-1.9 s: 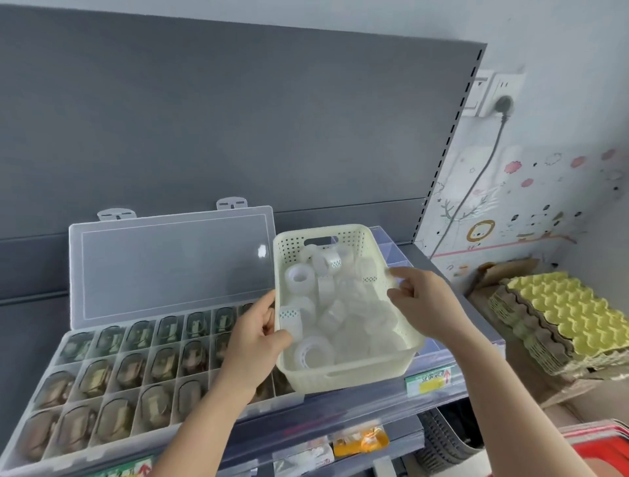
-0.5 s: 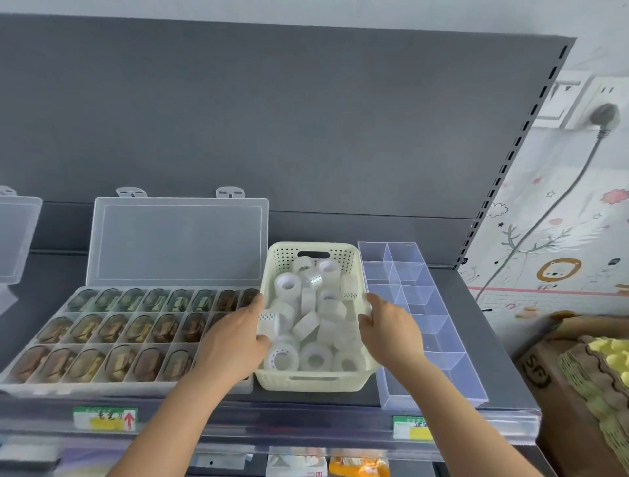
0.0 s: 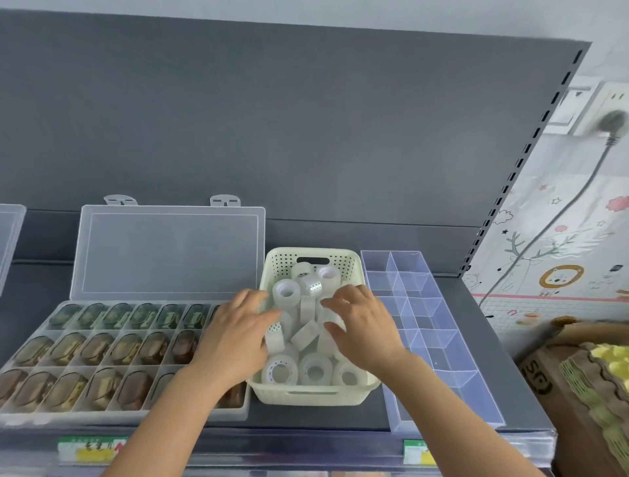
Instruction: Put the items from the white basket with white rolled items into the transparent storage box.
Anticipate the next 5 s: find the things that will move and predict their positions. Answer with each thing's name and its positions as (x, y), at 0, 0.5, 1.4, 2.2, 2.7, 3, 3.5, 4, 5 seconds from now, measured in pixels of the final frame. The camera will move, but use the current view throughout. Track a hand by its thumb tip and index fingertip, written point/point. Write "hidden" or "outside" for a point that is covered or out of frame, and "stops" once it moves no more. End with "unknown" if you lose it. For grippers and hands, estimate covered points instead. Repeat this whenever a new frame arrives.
clear tape roll: (274, 337) (282, 325) (383, 246) (381, 271) stops
clear tape roll: (306, 335) (305, 329) (410, 246) (405, 267) (409, 274) stops
clear tape roll: (286, 292) (286, 292) (286, 292) (286, 292) (286, 292) (286, 292) (292, 289) (305, 259) (381, 267)
clear tape roll: (328, 277) (328, 277) (328, 277) (328, 277) (328, 277) (328, 277) (331, 271) (347, 252) (406, 262)
left hand: (262, 334)/(286, 302) (292, 346)/(284, 321) (373, 244)/(377, 247) (365, 261)/(369, 269) (373, 248)/(377, 256) (308, 254)/(319, 257) (291, 299)/(287, 291) (300, 256)/(300, 259) (379, 263)/(378, 266)
right hand: (326, 318)/(322, 296) (307, 332)/(304, 324) (414, 253)/(407, 252) (411, 266)/(407, 266) (402, 256)/(400, 264) (352, 277)/(342, 275) (350, 285)/(341, 282) (351, 260)/(348, 255) (415, 262)/(405, 265)

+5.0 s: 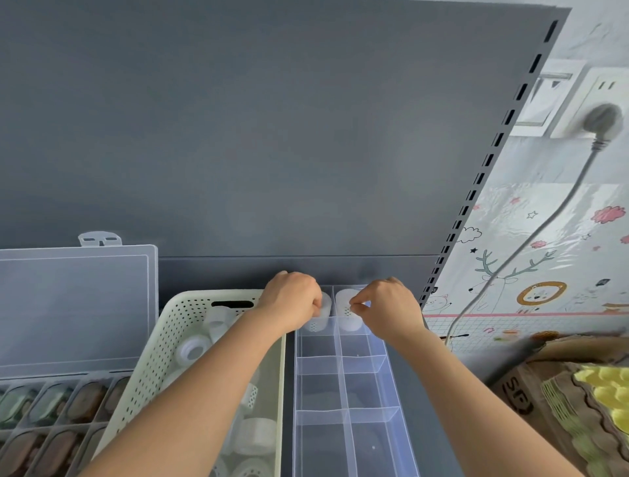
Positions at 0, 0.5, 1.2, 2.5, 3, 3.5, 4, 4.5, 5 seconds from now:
clear tape roll: hidden hidden (223, 344) (320, 337) (319, 352) stops
clear tape roll: hidden hidden (245, 330) (355, 334) (356, 349) stops
clear tape roll: (194, 350) (194, 350) (194, 350) (194, 350) (194, 350) (194, 350) (193, 362) (198, 362) (260, 300)
clear tape roll: (247, 365) (247, 365) (247, 365) (247, 365) (247, 365) (247, 365) (247, 365) (240, 358) (288, 301)
left hand: (316, 303)/(316, 307) (309, 291)/(309, 297) (201, 343)/(234, 320) (318, 332)/(305, 338) (313, 336)/(312, 348) (307, 319)/(310, 327) (175, 360)/(163, 370) (193, 349)/(185, 365) (249, 297)/(245, 312)
right hand: (360, 300)/(350, 303) (347, 291)/(347, 286) (250, 332)/(247, 328) (360, 331)/(356, 328) (358, 342)/(360, 337) (349, 327)/(357, 331) (253, 358)/(242, 355) (235, 361)/(235, 357) (294, 307)/(295, 301)

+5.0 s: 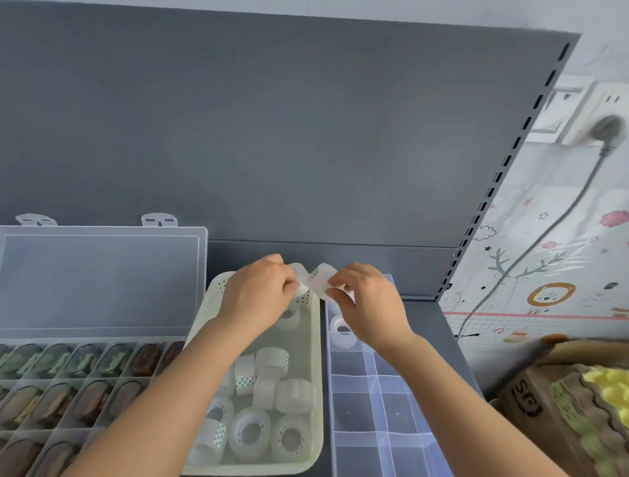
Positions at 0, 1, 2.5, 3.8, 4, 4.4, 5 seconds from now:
clear tape roll: (298, 279) (353, 317) stops
clear tape roll: (323, 281) (380, 317) stops
clear tape roll: (287, 316) (287, 316) (256, 310) (361, 362) (359, 365) (354, 371) (354, 371)
clear tape roll: (284, 310) (284, 310) (281, 314) (397, 352) (395, 364) (396, 375) (396, 375)
left hand: (291, 274)/(286, 288) (346, 314)/(337, 324) (260, 310)/(250, 320) (355, 352)/(346, 355) (363, 360)/(359, 356) (357, 340)/(359, 349) (252, 385)/(267, 350)
right hand: (331, 285)/(331, 280) (376, 320)/(379, 318) (291, 310)/(288, 307) (396, 352)/(389, 347) (392, 361)/(389, 352) (383, 353)/(383, 353) (274, 395)/(294, 375)

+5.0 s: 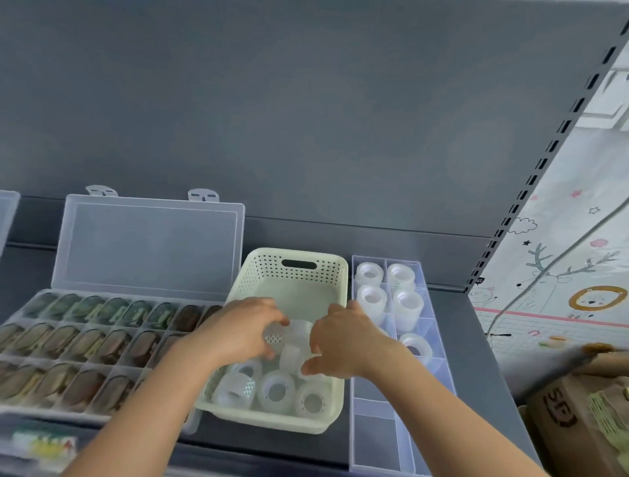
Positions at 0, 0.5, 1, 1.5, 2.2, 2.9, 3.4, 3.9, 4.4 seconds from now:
clear tape roll: (274, 336) (267, 335) (321, 292) (381, 325) (378, 334) stops
clear tape roll: (313, 366) (315, 345) (351, 295) (410, 325) (412, 340) stops
clear tape roll: (245, 340) (245, 340) (245, 340) (245, 340) (245, 340) (247, 342) (263, 326) (350, 339) (380, 380)
clear tape roll: (291, 359) (291, 359) (291, 359) hidden hidden (300, 332) (301, 313) (389, 317) (424, 380)
left hand: (278, 349)/(292, 321) (275, 337)/(278, 328) (322, 295)/(314, 293) (386, 329)/(379, 323) (381, 325)/(377, 326) (244, 333)/(260, 325) (270, 336)/(274, 320) (356, 343)/(359, 342) (377, 381)/(385, 386)
right hand: (297, 360)/(316, 345) (306, 340)/(305, 331) (352, 303)/(353, 293) (417, 327)/(410, 322) (406, 331)/(405, 334) (310, 322)/(281, 317) (304, 315)/(299, 309) (386, 327)/(387, 317) (425, 391)/(427, 384)

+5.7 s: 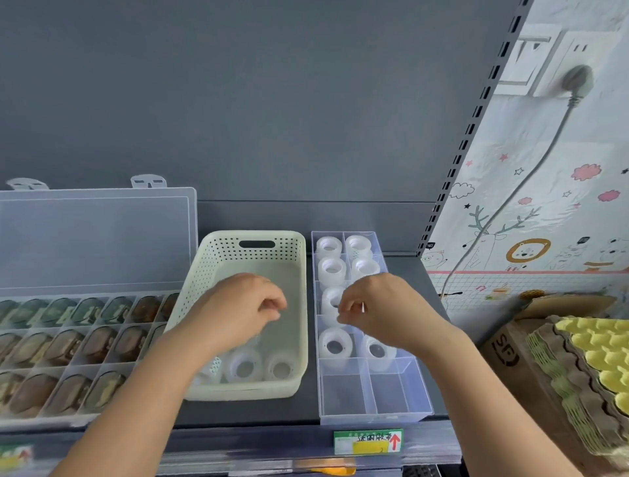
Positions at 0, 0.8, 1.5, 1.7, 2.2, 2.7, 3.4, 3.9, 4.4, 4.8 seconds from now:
clear tape roll: (243, 367) (243, 345) (307, 299) (341, 312) (347, 337) (343, 338) stops
clear tape roll: (281, 368) (271, 346) (336, 295) (368, 309) (378, 339) stops
clear tape roll: (199, 367) (199, 367) (199, 367) (199, 367) (199, 367) (199, 367) (213, 361) (212, 360) (253, 322) (339, 354)
clear tape roll: (211, 344) (211, 344) (211, 344) (211, 344) (211, 344) (211, 344) (222, 342) (230, 341) (271, 290) (368, 330)
left hand: (279, 308)/(288, 307) (245, 346)/(233, 356) (304, 299)/(307, 298) (340, 312)/(336, 313) (349, 336)/(343, 340) (341, 333)/(342, 333) (220, 362)/(217, 343) (222, 365)/(213, 349) (274, 341)/(248, 328) (340, 361)/(335, 358)
right hand: (339, 311)/(341, 317) (274, 330)/(273, 335) (347, 298)/(345, 294) (373, 310)/(372, 309) (379, 337)/(376, 334) (373, 342)/(375, 343) (235, 350)/(220, 341) (230, 341)/(218, 332) (280, 298)/(281, 290) (376, 339)/(375, 333)

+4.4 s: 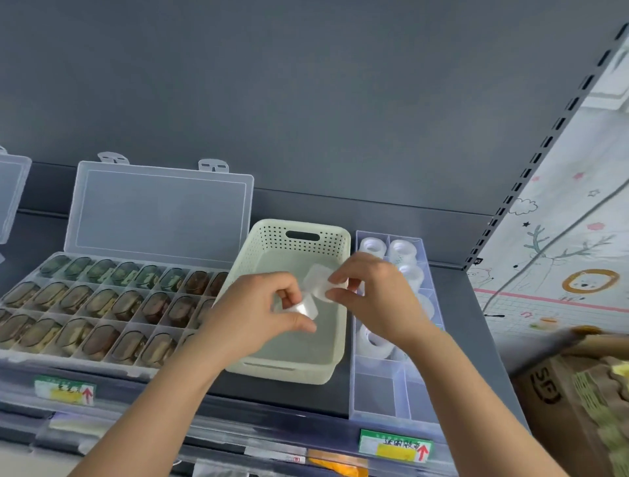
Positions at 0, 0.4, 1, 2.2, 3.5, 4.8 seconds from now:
clear tape roll: (302, 308) (378, 352) (382, 393) (375, 399) (375, 399) hidden
clear tape roll: (319, 281) (413, 335) (427, 400) hidden (435, 416) hidden
clear tape roll: (260, 287) (260, 287) (260, 287) (258, 288) (395, 386) (385, 389)
clear tape roll: (290, 294) (290, 294) (290, 294) (293, 294) (429, 386) (426, 403)
left hand: (319, 329)/(297, 313) (382, 361)/(377, 356) (388, 388)/(378, 382) (252, 288)/(260, 291) (406, 380)/(400, 376) (388, 391)/(384, 393)
right hand: (327, 290)/(328, 282) (421, 346)/(421, 339) (424, 402)/(426, 396) (304, 299)/(291, 285) (440, 397)/(443, 391) (415, 393)/(420, 394)

